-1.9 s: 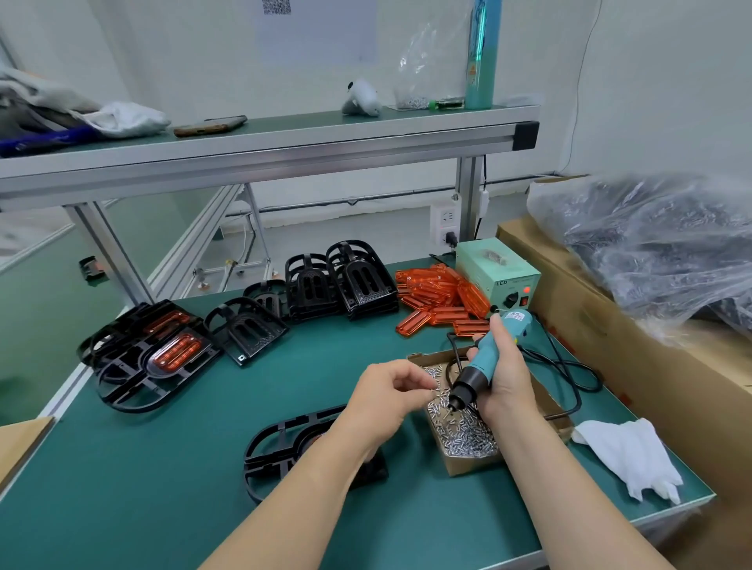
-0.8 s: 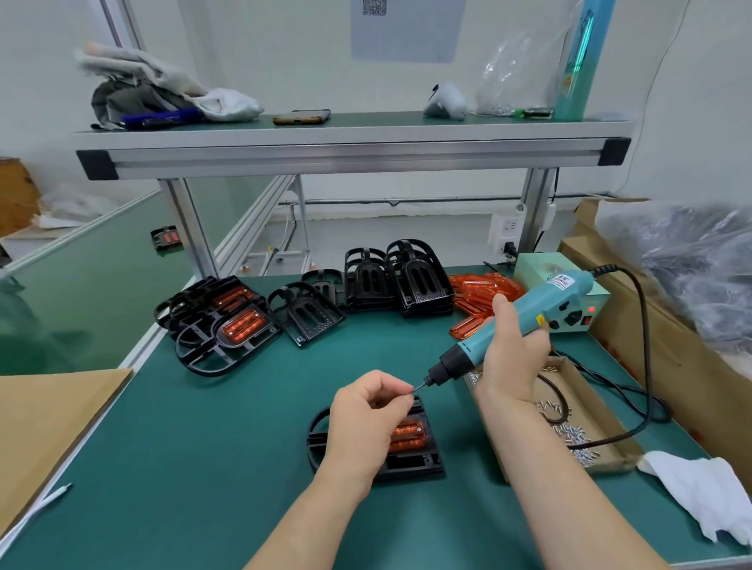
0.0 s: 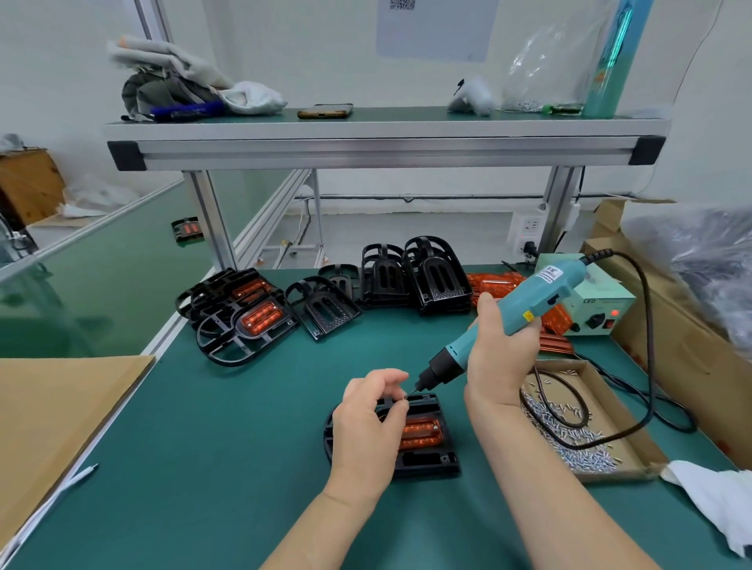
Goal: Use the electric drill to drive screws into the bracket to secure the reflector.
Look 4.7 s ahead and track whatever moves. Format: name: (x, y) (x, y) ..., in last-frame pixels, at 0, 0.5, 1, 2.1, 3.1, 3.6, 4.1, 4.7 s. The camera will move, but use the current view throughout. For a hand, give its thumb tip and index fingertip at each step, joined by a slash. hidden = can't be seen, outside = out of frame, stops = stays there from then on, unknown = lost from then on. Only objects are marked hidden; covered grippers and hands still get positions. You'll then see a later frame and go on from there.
teal electric screwdriver: (503, 322) (480, 311) (441, 315) (396, 326) (408, 330) (415, 334) (448, 300) (532, 368)
small silver screw: (407, 395) (399, 402) (393, 419) hidden hidden hidden hidden hidden
left hand: (400, 401)/(411, 375) (392, 409)/(400, 376) (397, 473)/(360, 378) (400, 474)/(362, 381) stops
right hand: (485, 293)/(498, 299) (452, 290)/(468, 293) (412, 302)/(431, 305) (364, 329)/(391, 328) (376, 332)/(401, 332) (382, 338)/(403, 337) (414, 289)/(426, 286) (521, 333)/(525, 354)

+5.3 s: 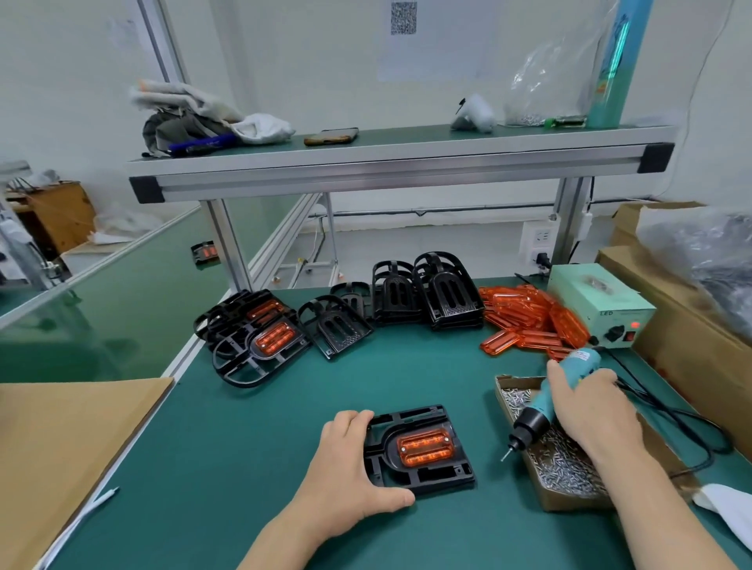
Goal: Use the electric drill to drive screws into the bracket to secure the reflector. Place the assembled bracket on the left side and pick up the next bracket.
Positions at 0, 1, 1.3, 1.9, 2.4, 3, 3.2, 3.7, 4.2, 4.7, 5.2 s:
black bracket with orange reflector: (402, 452) (277, 358) (274, 355) (280, 354) (295, 368) stops
black plastic bracket: (335, 326) (335, 326) (335, 326) (335, 326) (335, 326) (335, 309) (337, 301) (324, 296) (352, 321) (395, 389) (404, 415)
left hand: (413, 489)/(372, 401) (303, 376)/(251, 338) (292, 379)/(243, 332) (302, 379)/(247, 326) (334, 345)/(321, 324) (369, 344)/(346, 322) (365, 339)/(342, 310) (351, 348)/(320, 309) (349, 348)/(332, 326) (411, 456)/(394, 409) (411, 448)/(421, 419)
right hand: (553, 358)/(592, 389) (560, 381)/(561, 379) (561, 381)/(558, 381) (558, 379)/(555, 380) (476, 376)/(474, 349) (503, 387)/(483, 381) (502, 385)/(482, 382) (500, 385)/(485, 384) (503, 387)/(484, 388) (422, 375)/(445, 367) (435, 393)/(424, 396)

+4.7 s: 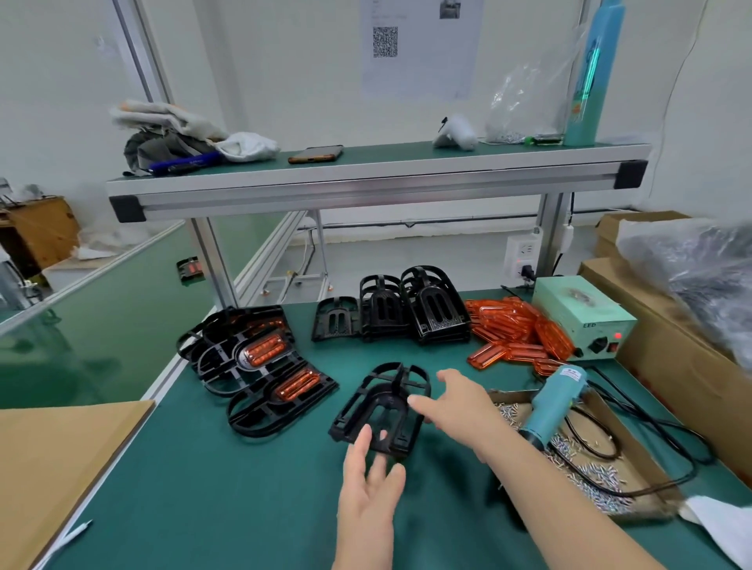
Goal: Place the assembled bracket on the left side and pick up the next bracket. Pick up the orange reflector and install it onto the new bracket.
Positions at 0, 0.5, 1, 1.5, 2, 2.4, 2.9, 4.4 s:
black plastic bracket: (382, 408) (391, 435) (407, 467) (407, 463) (408, 463) (402, 467) (402, 476) (402, 476)
orange reflector: (488, 355) (488, 355) (488, 355) (488, 355) (482, 357) (458, 360) (432, 383) (418, 433)
left hand: (399, 478)/(381, 429) (399, 470)/(408, 440) (432, 486)/(390, 396) (433, 489)/(396, 403) (431, 489)/(395, 407) (429, 488)/(390, 411) (423, 450)/(387, 387) (410, 447)/(405, 415)
right hand: (410, 393)/(433, 384) (423, 411)/(413, 414) (409, 424)/(389, 421) (489, 355)/(466, 338) (495, 361)/(474, 348) (450, 376)/(443, 344) (434, 406)/(431, 371) (416, 448)/(420, 417)

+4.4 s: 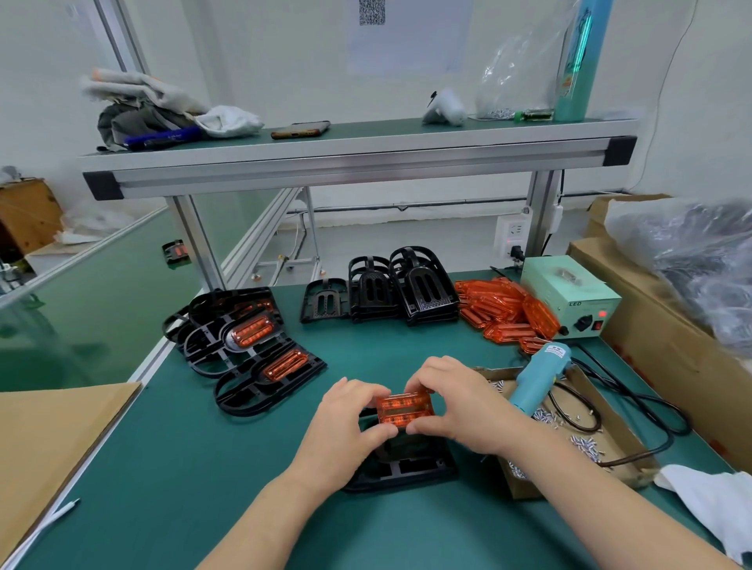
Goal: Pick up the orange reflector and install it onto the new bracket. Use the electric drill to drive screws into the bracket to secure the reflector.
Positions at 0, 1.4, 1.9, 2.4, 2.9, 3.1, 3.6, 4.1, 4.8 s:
teal electric screwdriver: (529, 393) (529, 393) (529, 393) (528, 393) (550, 391) (570, 388) (590, 370) (559, 350) (535, 336)
orange reflector: (404, 409) (405, 441) (416, 438) (418, 437) (426, 443) (424, 443) (418, 445) stops
small silver screw: hidden hidden hidden hidden hidden hidden hidden (499, 411) (442, 407)
left hand: (396, 422)/(392, 391) (369, 436)/(378, 409) (426, 470)/(421, 432) (430, 468)/(424, 431) (450, 461)/(431, 438) (481, 420)/(472, 411) (531, 442)/(527, 436) (497, 419)/(497, 413) (442, 416)/(442, 407)
right hand: (402, 423)/(407, 394) (406, 449)/(404, 419) (492, 338)/(499, 345) (525, 364)/(552, 382) (535, 360)/(532, 371) (562, 350)/(553, 368) (586, 333)/(546, 340) (537, 323)/(533, 318) (512, 303)/(524, 309)

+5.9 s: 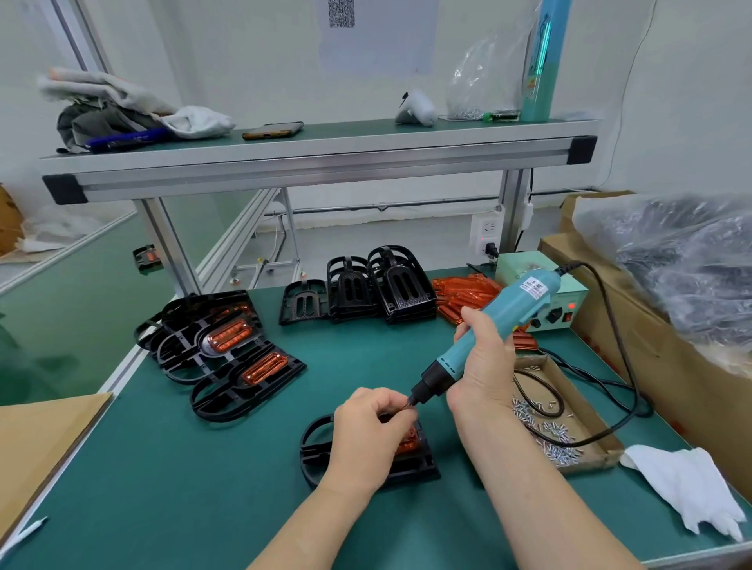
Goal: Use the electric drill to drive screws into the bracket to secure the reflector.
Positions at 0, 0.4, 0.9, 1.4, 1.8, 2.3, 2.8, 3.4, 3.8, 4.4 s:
teal electric screwdriver: (485, 335) (493, 319) (461, 324) (446, 330) (437, 333) (440, 335) (435, 337) (519, 329) (528, 362) (528, 366)
small silver screw: (407, 408) (406, 394) (415, 420) (413, 426) hidden hidden hidden hidden hidden hidden
left hand: (411, 410)/(414, 412) (420, 414)/(403, 376) (412, 487)/(381, 396) (414, 491)/(383, 401) (414, 490)/(383, 400) (416, 489)/(384, 401) (414, 489)/(384, 400) (413, 488)/(381, 396) (426, 466)/(384, 399) (479, 396)/(476, 393)
right hand: (461, 308)/(476, 314) (470, 291)/(486, 294) (429, 305)/(440, 312) (412, 315)/(423, 324) (405, 320)/(416, 334) (410, 324)/(422, 342) (405, 326)/(416, 336) (498, 298)/(505, 310) (539, 328)/(526, 340) (531, 335)/(520, 343)

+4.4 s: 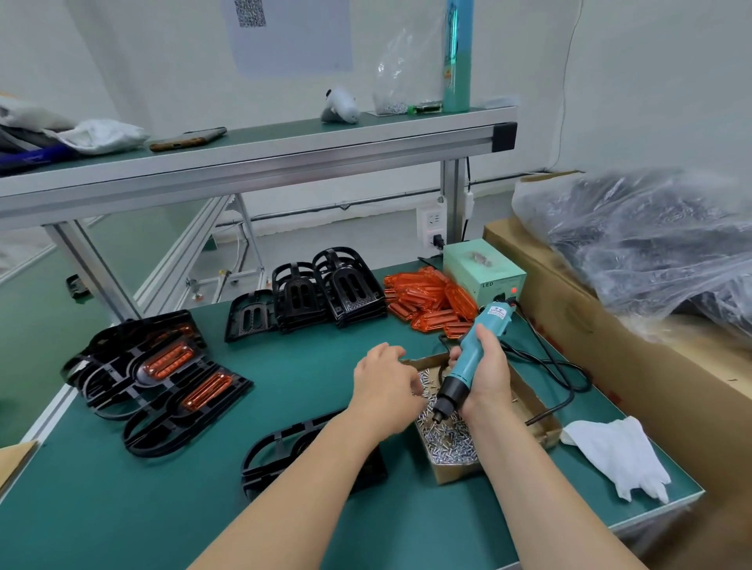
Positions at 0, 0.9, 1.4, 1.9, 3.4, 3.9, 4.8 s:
teal electric screwdriver: (471, 356) (473, 355) (443, 330) (427, 329) (407, 323) (345, 326) (275, 351)
small silver screw: hidden (401, 383) (362, 403) (347, 409) (330, 414) (309, 443) hidden
left hand: (427, 393)/(425, 389) (390, 389)/(397, 387) (360, 415)/(357, 406) (347, 422)/(341, 412) (317, 436)/(298, 403) (326, 500)/(273, 415) (325, 497)/(273, 415)
right hand: (473, 325)/(463, 334) (466, 317)/(460, 330) (436, 296)/(440, 306) (418, 297)/(425, 303) (394, 293)/(401, 301) (314, 309)/(328, 312) (242, 358)/(270, 359)

